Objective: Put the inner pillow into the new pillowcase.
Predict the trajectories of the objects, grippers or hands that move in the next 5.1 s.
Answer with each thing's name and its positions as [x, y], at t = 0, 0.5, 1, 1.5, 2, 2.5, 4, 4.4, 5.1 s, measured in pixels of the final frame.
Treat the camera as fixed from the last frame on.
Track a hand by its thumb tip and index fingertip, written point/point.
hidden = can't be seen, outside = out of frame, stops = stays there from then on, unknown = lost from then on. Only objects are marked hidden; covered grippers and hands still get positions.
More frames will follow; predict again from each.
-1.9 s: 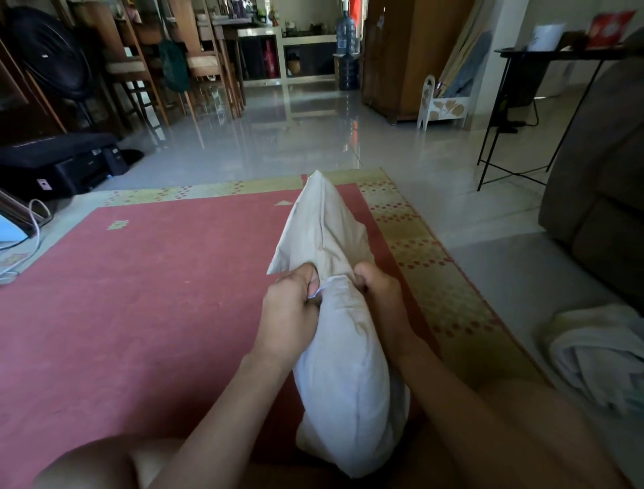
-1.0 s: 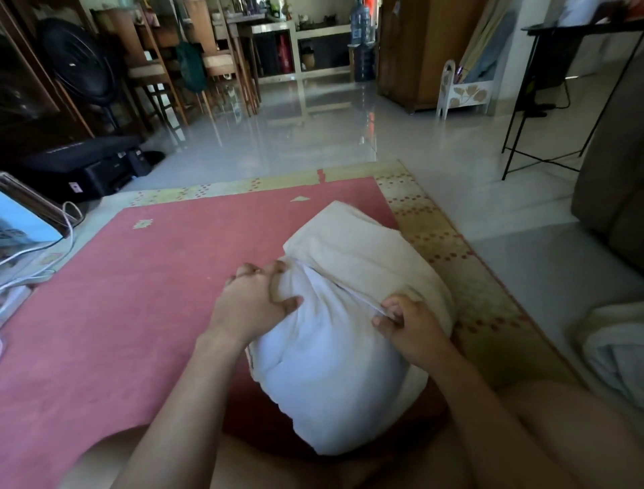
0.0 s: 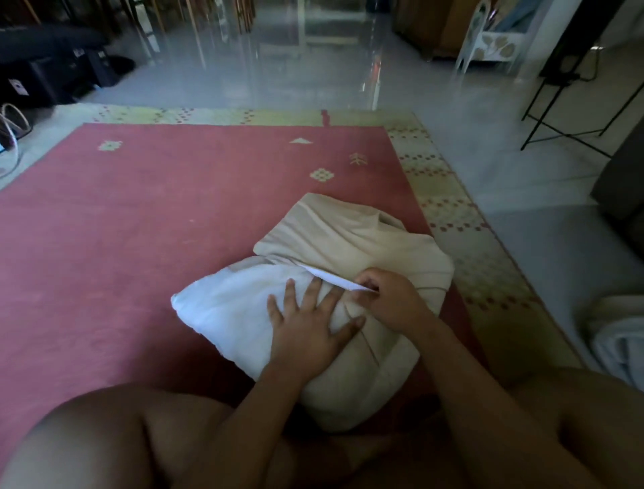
white inner pillow: [262, 318] [288, 321] [292, 303] [336, 318] [328, 334] [364, 322] [400, 337] [429, 357] [413, 360]
beige pillowcase: [357, 242] [365, 244] [374, 217] [380, 207] [397, 192] [462, 181] [491, 168] [448, 174] [445, 178]
left hand: [358, 321]/[338, 286] [390, 395]/[398, 337] [367, 296]/[364, 257] [356, 281]/[364, 248] [367, 255]/[355, 214] [399, 241]/[390, 197] [420, 197]/[401, 227] [435, 260]/[409, 270] [391, 251]/[395, 265]
right hand: [353, 294]/[355, 291] [417, 319]/[423, 316] [413, 261]/[413, 253] [380, 267]/[378, 246] [375, 236]/[364, 238] [391, 229]/[407, 198] [433, 229]/[457, 243] [427, 238]/[456, 243] [417, 259]/[433, 258]

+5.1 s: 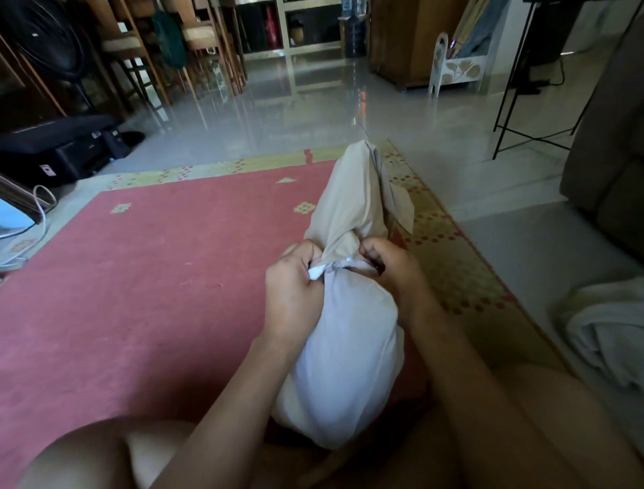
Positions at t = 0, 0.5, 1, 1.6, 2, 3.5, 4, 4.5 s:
white inner pillow: [344, 358] [345, 340] [398, 376] [378, 373] [318, 332] [336, 292] [359, 310] [325, 322]
beige pillowcase: [352, 202] [361, 200] [428, 269] [419, 274] [334, 212] [357, 168] [354, 173] [327, 183]
left hand: [324, 267]/[312, 277] [321, 284]/[311, 265] [377, 302]/[382, 298] [339, 318]/[333, 315] [283, 217]/[293, 218] unknown
right hand: [344, 271]/[357, 269] [374, 257]/[397, 260] [415, 319]/[438, 293] [432, 313]/[440, 304] [331, 275]/[349, 247] [353, 225]/[370, 211] [394, 219]/[389, 231] [337, 263]/[342, 243]

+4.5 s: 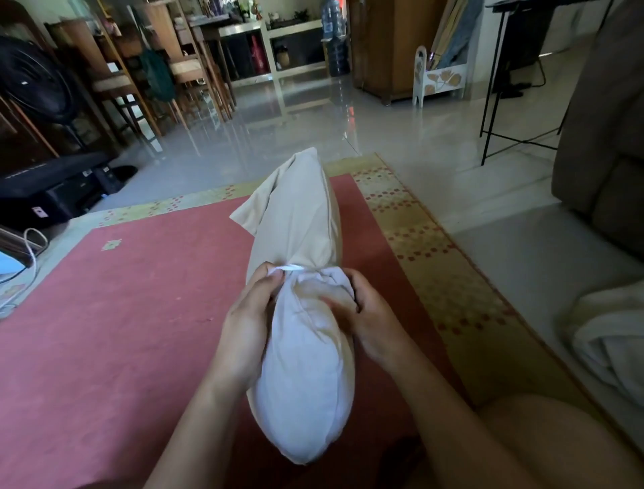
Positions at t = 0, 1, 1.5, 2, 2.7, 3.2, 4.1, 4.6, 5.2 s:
white inner pillow: [304, 368] [313, 369] [343, 366] [366, 375] [350, 377] [287, 327] [360, 337] [365, 332] [361, 337]
beige pillowcase: [297, 217] [317, 221] [330, 235] [352, 277] [340, 283] [303, 202] [379, 201] [389, 204] [385, 203]
left hand: [289, 268]/[293, 293] [317, 309]/[323, 269] [346, 310]/[332, 298] [327, 352]/[311, 329] [296, 338]/[300, 348] [259, 222]/[268, 244] [354, 282]/[354, 283] [343, 255]/[321, 263] [386, 293]/[345, 236]
right hand: [313, 303]/[320, 276] [334, 309]/[346, 258] [363, 283]/[385, 296] [374, 363]/[373, 305] [360, 337]/[367, 318] [348, 292]/[352, 303] [376, 263]/[383, 254] [384, 249]/[416, 260] [388, 265]/[398, 276]

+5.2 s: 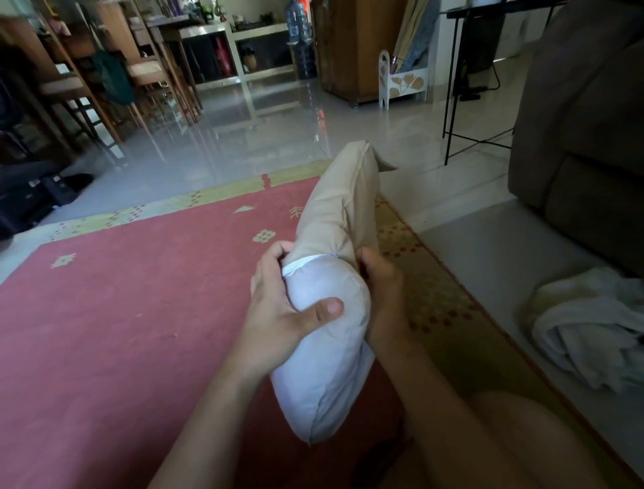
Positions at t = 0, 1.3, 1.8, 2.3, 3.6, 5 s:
white inner pillow: [322, 348] [353, 311] [359, 320] [322, 290] [264, 277] [290, 277]
beige pillowcase: [340, 207] [377, 200] [387, 200] [346, 184] [283, 210] [333, 215]
left hand: [342, 301]/[302, 243] [341, 266]/[364, 254] [374, 268]/[375, 232] [303, 212]/[284, 194] [238, 230]/[200, 218] [315, 274]/[292, 234]
right hand: [349, 270]/[358, 282] [358, 231]/[390, 247] [387, 234]/[410, 248] [346, 274]/[357, 265] [318, 280]/[323, 294] [323, 249]/[320, 247]

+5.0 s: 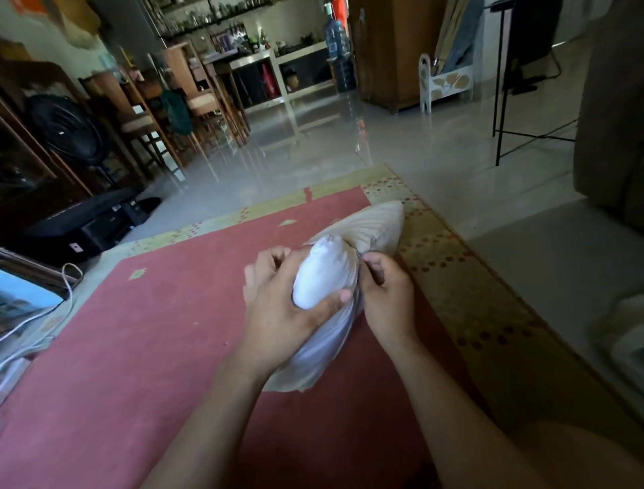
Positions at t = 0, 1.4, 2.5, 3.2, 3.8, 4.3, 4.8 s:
white inner pillow: [324, 292] [311, 307] [344, 279] [358, 263] [347, 283] [326, 277] [286, 321]
beige pillowcase: [367, 230] [311, 232] [365, 209] [433, 210] [436, 255] [373, 251] [278, 260]
left hand: [349, 290]/[326, 251] [319, 302]/[318, 282] [357, 318]/[319, 268] [315, 322]/[300, 307] [300, 304]/[302, 310] [262, 275]/[256, 273] [203, 228]/[197, 218]
right hand: [359, 263]/[357, 261] [323, 260]/[316, 275] [379, 247]/[393, 254] [380, 272]/[394, 226] [339, 297]/[342, 263] [341, 291]/[344, 262] [295, 300]/[301, 288]

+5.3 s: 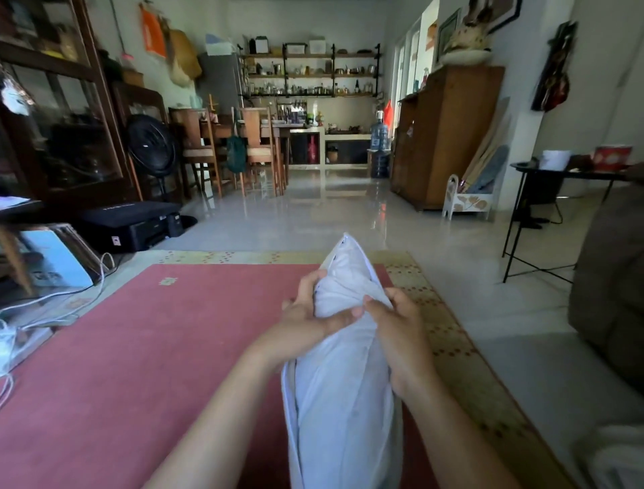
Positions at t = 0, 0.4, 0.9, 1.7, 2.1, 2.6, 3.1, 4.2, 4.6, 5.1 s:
white inner pillow: [344, 368] [344, 368] [332, 353] [377, 329] [355, 314] [375, 338] [360, 322] [373, 316] [390, 322] hidden
beige pillowcase: [362, 353] [370, 432] [354, 430] [367, 424] [358, 433] [320, 419] [299, 410] [325, 402] [347, 397] [379, 392]
left hand: [363, 310]/[334, 275] [351, 314]/[333, 278] [359, 303]/[361, 286] [340, 394]/[339, 388] [326, 374]/[324, 378] [303, 317]/[298, 322] [244, 339]/[250, 335] [364, 322]/[372, 304] [392, 321]/[401, 308] unknown
right hand: [363, 303]/[364, 302] [373, 317]/[381, 315] [380, 307]/[390, 333] [417, 329]/[415, 309] [351, 375]/[343, 371] [344, 381]/[333, 375] [284, 354]/[283, 363] [385, 347]/[391, 337] [423, 320]/[422, 320] [445, 310]/[444, 317]

